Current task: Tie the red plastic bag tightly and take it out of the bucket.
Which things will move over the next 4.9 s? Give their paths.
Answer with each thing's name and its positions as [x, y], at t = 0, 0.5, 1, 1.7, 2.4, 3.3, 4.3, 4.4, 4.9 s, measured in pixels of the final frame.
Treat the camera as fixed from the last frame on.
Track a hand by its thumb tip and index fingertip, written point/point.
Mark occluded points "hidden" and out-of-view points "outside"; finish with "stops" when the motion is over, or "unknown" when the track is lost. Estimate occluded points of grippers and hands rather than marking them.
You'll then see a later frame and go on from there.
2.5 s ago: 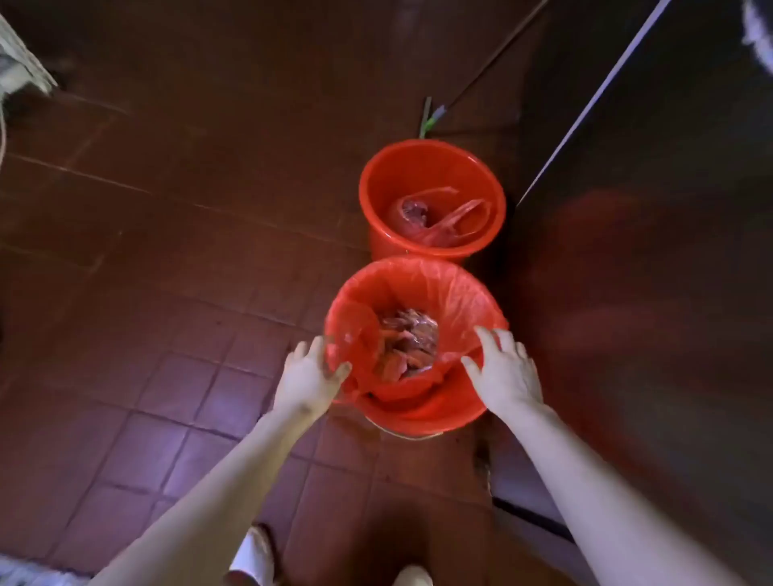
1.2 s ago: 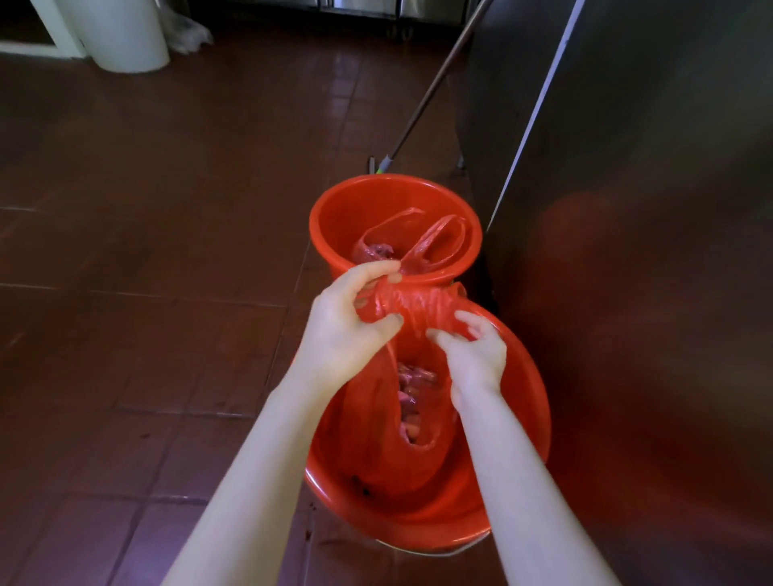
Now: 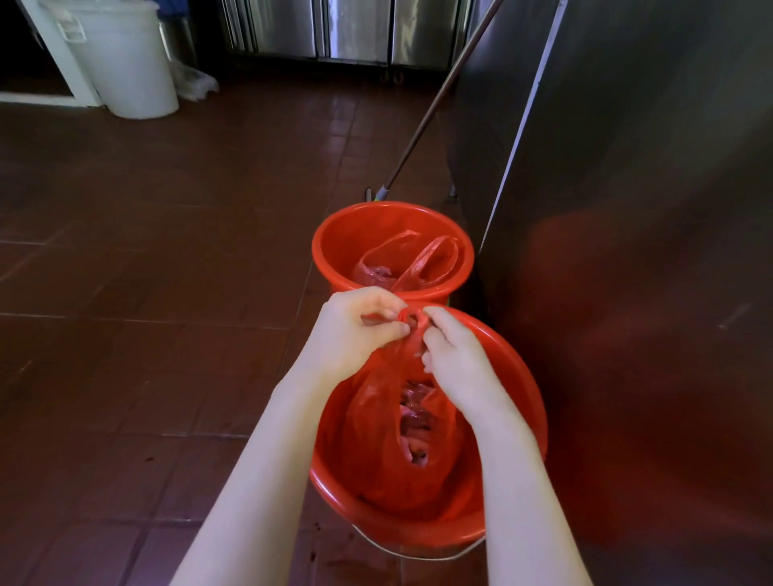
red plastic bag: [401, 411] [406, 422] [410, 434] [414, 439] [406, 426] [401, 431] [405, 444] [403, 444] [409, 451]
left hand: [405, 330]/[408, 313] [409, 324]/[430, 320] [429, 333]/[426, 355] [431, 379]/[431, 374] [399, 326]/[386, 335] [356, 331]/[349, 348] [362, 388]/[360, 387] [356, 377]/[348, 379] [313, 384]/[302, 394]
right hand: [424, 324]/[398, 319] [426, 308]/[401, 337] [422, 317]/[427, 357] [443, 325]/[456, 336] [407, 350]/[404, 330] [432, 348]/[431, 364] [445, 401]/[456, 408] [453, 405]/[466, 415] [474, 406]/[481, 419]

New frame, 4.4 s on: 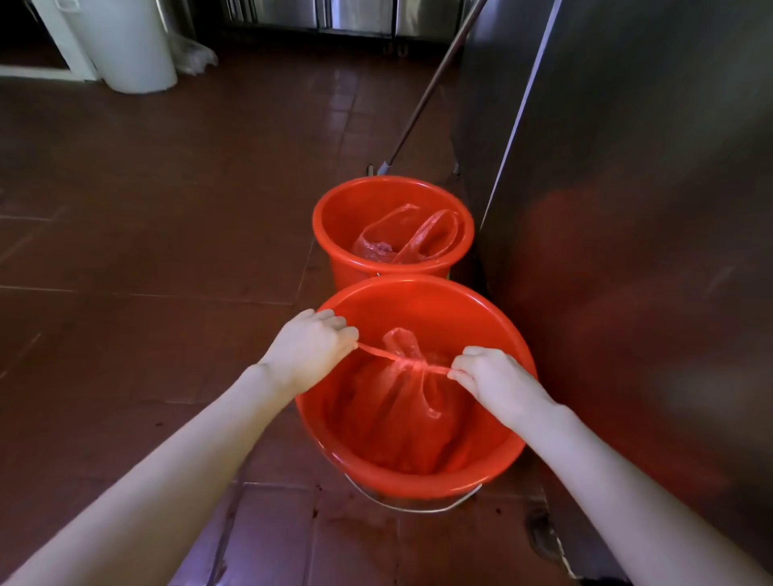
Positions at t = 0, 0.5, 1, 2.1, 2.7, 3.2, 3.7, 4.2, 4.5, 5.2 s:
red plastic bucket: [414, 390] [414, 390] [413, 388] [217, 327] [219, 294] [215, 300] stops
red plastic bucket: [393, 230] [393, 230] [393, 230] [393, 230] [390, 248] [415, 324] [414, 417] stops
red plastic bag: [399, 405] [405, 412] [223, 307] stops
red plastic bag: [403, 238] [403, 238] [403, 238] [403, 238] [403, 238] [403, 238] [423, 442] [411, 425] [409, 423] [395, 440]
left hand: [355, 343]/[347, 346] [313, 348]/[303, 359] [396, 486]/[402, 452] [203, 385]/[201, 375] [248, 325]/[237, 325] [341, 332]/[339, 316] [425, 394]/[424, 383] [395, 339]/[400, 345] [390, 340]/[405, 342] [397, 384]/[396, 370]
right hand: [448, 371]/[460, 381] [469, 372]/[475, 384] [514, 404]/[535, 368] [340, 312]/[349, 287] [388, 277]/[386, 265] [405, 399]/[398, 375] [443, 473]/[446, 444] [442, 366]/[450, 378] [424, 327]/[407, 333] [401, 380]/[394, 349]

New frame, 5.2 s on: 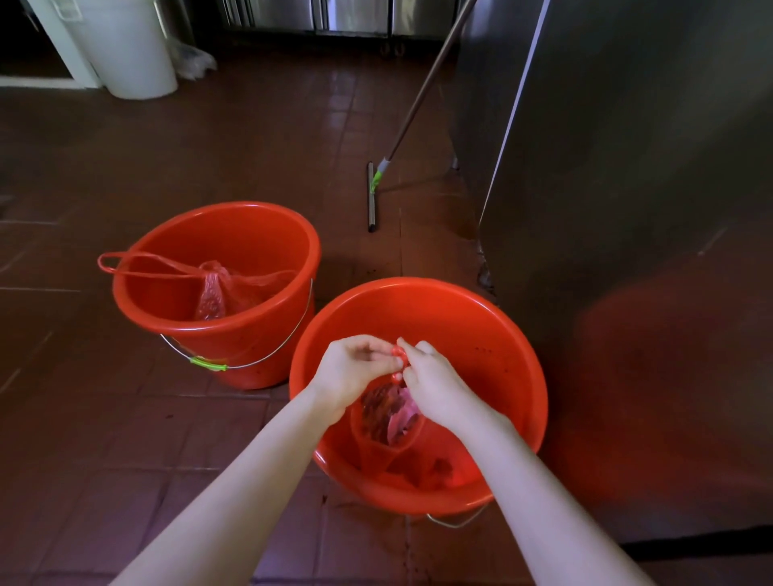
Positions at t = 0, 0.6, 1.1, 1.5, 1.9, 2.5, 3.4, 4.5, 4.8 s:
left hand: [402, 364]/[400, 350] [389, 364]/[390, 357] [390, 371]/[390, 374] [400, 380]/[379, 378] [400, 396]/[395, 383] [398, 349]/[382, 360] [380, 360]/[353, 370] [240, 332]/[234, 310] [267, 343]/[263, 325]
right hand: [405, 361]/[397, 332] [386, 368]/[384, 354] [418, 346]/[416, 349] [413, 372]/[407, 374] [410, 389]/[410, 397] [395, 371]/[399, 358] [405, 384]/[436, 387] [391, 389]/[393, 367] [407, 380]/[402, 377]

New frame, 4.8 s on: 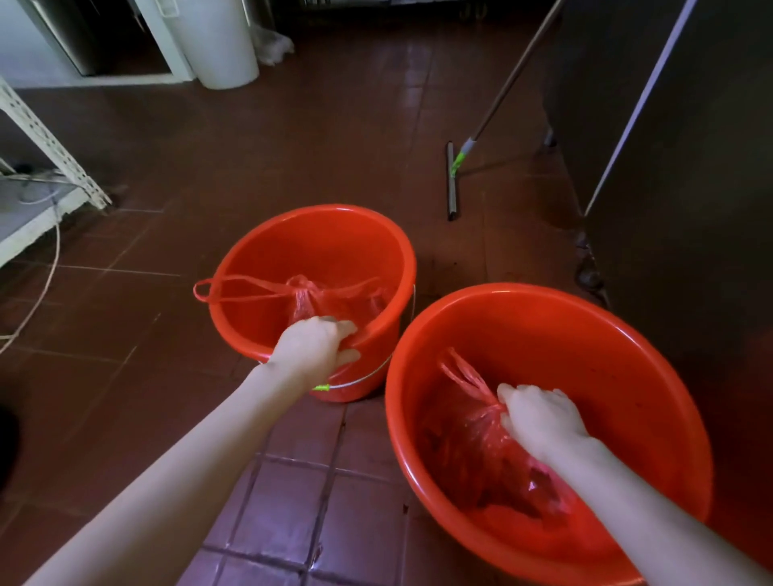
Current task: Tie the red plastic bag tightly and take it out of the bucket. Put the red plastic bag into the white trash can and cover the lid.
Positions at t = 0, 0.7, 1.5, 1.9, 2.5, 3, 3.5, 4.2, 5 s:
red plastic bag: [324, 304] [315, 318] hidden hidden outside outside outside outside [254, 9]
red plastic bag: [498, 457] [521, 459] hidden hidden outside outside outside outside [280, 19]
left hand: [358, 352]/[353, 330] [285, 290]/[305, 281] unknown
right hand: [510, 404]/[503, 398] [520, 415]/[519, 405] unknown

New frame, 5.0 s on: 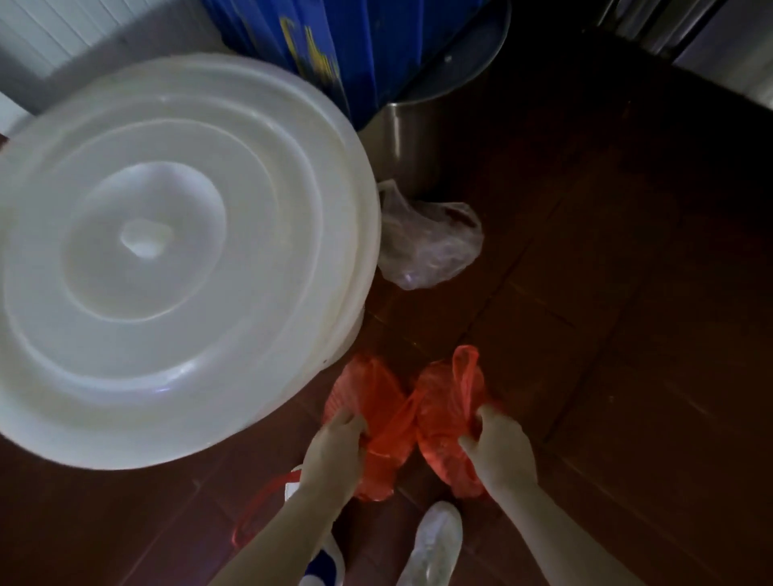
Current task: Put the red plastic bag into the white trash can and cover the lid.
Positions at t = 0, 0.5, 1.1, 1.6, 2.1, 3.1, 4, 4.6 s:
red plastic bag: [370, 423] [370, 406] [348, 403] stops
red plastic bag: [451, 423] [456, 418] [444, 439] stops
round white trash can lid: [147, 242] [147, 242] [147, 242] [138, 242] [86, 282] outside [138, 491] [134, 487]
left hand: [361, 434]/[373, 426] [366, 429]/[379, 397] [110, 287]/[98, 260] [131, 248]/[124, 211] [69, 291]/[64, 249] outside [130, 550]/[119, 530] outside
right hand: [456, 430]/[471, 414] [466, 418]/[464, 408] [229, 263]/[232, 229] [124, 235]/[127, 210] [57, 276]/[71, 257] outside [123, 492]/[120, 488] [60, 582]/[82, 553]

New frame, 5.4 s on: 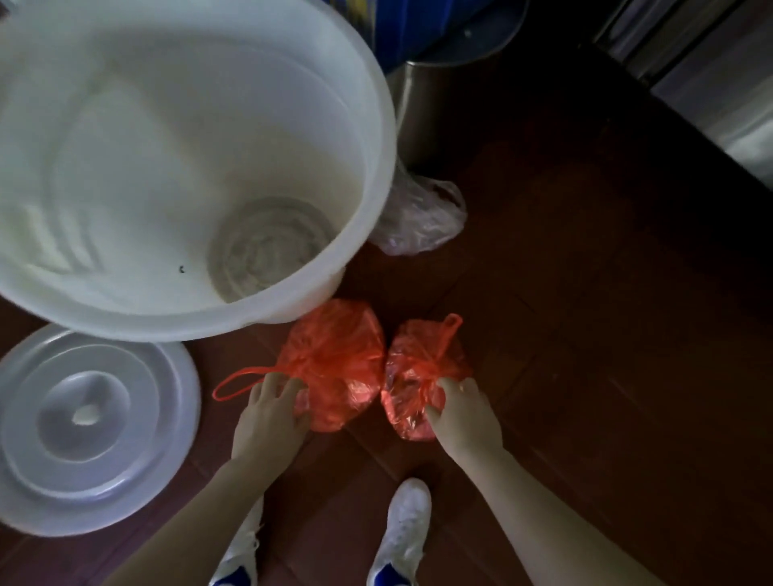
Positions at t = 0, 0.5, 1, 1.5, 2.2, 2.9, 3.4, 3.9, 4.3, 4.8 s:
red plastic bag: [335, 365] [339, 363] [346, 375] [299, 516] hidden [165, 185] [184, 202] [135, 223] [135, 223] hidden
red plastic bag: [422, 377] [420, 377] [436, 395] [608, 552] hidden [253, 185] [259, 183] [216, 214] [216, 214] hidden
left hand: [306, 413]/[303, 390] [316, 369]/[322, 349] [331, 380]/[346, 375] [297, 452]/[336, 437] unknown
right hand: [426, 401]/[438, 375] [422, 376]/[426, 356] [450, 404]/[456, 394] [655, 533]/[681, 507] unknown

